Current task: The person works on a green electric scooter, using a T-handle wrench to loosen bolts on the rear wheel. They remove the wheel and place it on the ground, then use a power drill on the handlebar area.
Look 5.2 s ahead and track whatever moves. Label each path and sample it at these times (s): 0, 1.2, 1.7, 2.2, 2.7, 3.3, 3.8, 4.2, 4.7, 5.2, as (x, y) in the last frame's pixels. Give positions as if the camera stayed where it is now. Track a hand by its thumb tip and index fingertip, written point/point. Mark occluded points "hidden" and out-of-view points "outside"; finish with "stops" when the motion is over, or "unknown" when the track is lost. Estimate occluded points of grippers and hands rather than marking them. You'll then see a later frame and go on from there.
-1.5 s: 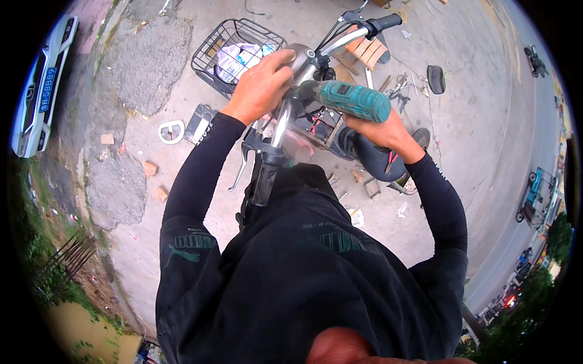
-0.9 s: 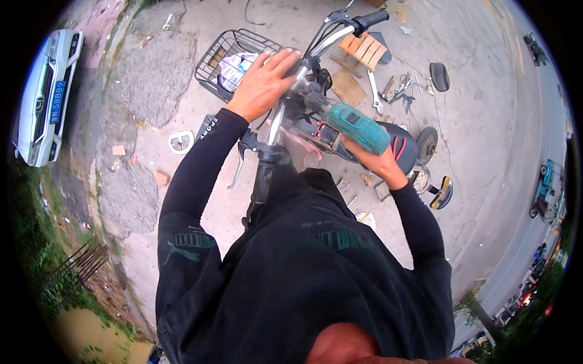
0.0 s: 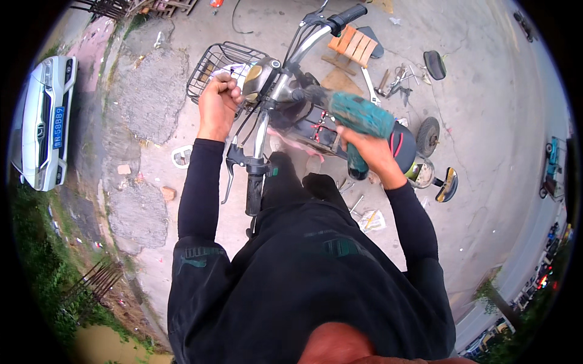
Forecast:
teal cordless power drill: (359, 116) (340, 75) (333, 76) (316, 56) (314, 54) (319, 55) (325, 57) (320, 55) (305, 46) (306, 43)
black scooter headlight unit: (261, 78) (268, 74) (268, 75) (269, 73) (271, 71) (272, 71) (268, 71) (273, 65) stops
left hand: (223, 80)/(232, 74) (274, 89)/(257, 70) (273, 89)/(258, 70) (275, 89)/(258, 68) (274, 87)/(258, 68) (274, 86)/(257, 68) (275, 88)/(255, 69) (277, 76)/(278, 52) stops
right hand: (341, 129)/(340, 124) (326, 93)/(328, 92) (329, 94)/(329, 83) (324, 76)/(323, 61) (326, 74)/(322, 63) (329, 74)/(332, 69) (328, 77)/(329, 70) (325, 79)/(326, 69) (326, 62)/(326, 53) (327, 62)/(326, 54)

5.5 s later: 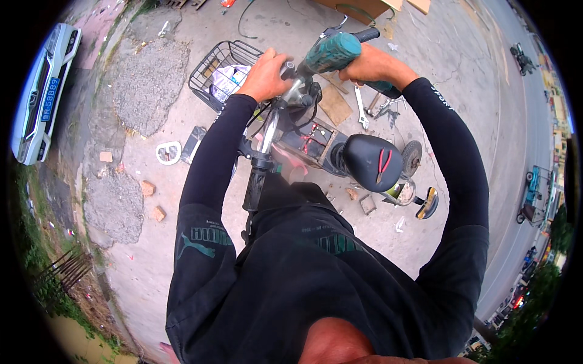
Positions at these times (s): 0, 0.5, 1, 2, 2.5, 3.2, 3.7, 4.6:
teal cordless power drill: (332, 54) (363, 86) (378, 185) (381, 178) (380, 165) (387, 168) stops
black scooter headlight unit: (286, 69) hidden hidden (284, 65) (272, 81) (280, 72) (284, 73) (285, 75)
left hand: (289, 80)/(291, 58) (293, 75)/(297, 67) (298, 67)/(295, 66) (321, 60)/(319, 58) (195, 141)/(200, 140) (281, 84)/(278, 60) (288, 77)/(284, 64) (290, 77)/(280, 67)
right hand: (344, 76)/(343, 69) (351, 102)/(348, 95) (365, 189)/(364, 184) (380, 190)/(395, 180) (380, 179)/(393, 166) (291, 83)/(295, 78) (293, 84)/(298, 78) (294, 91)/(298, 89)

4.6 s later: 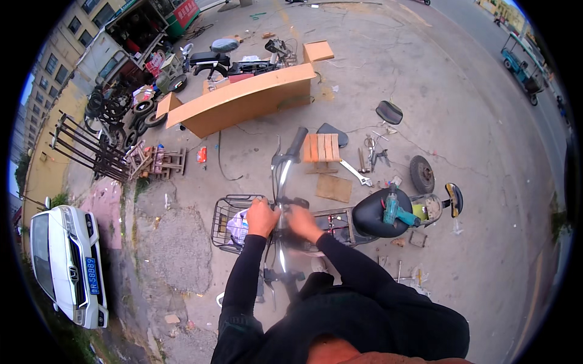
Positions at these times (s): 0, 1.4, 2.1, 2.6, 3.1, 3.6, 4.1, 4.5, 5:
black scooter headlight unit: (271, 208) (263, 217) (262, 220) (262, 223) (261, 215) (252, 212) (255, 223) (254, 223) (240, 231)
left hand: (276, 207)/(265, 204) (268, 219)/(251, 228) (264, 235)/(254, 245) (259, 239)/(263, 248) (261, 214)/(247, 230) (253, 212)/(234, 222) (254, 220)/(235, 225) (263, 220)/(246, 229) (225, 228)/(226, 233)
right hand: (286, 214)/(288, 210) (274, 238)/(274, 233) (271, 234)/(269, 232) (286, 232)/(281, 229) (266, 227)/(267, 225) (257, 223)/(258, 223) (271, 239)/(272, 235) (276, 238)/(277, 240) (321, 246)/(317, 241)

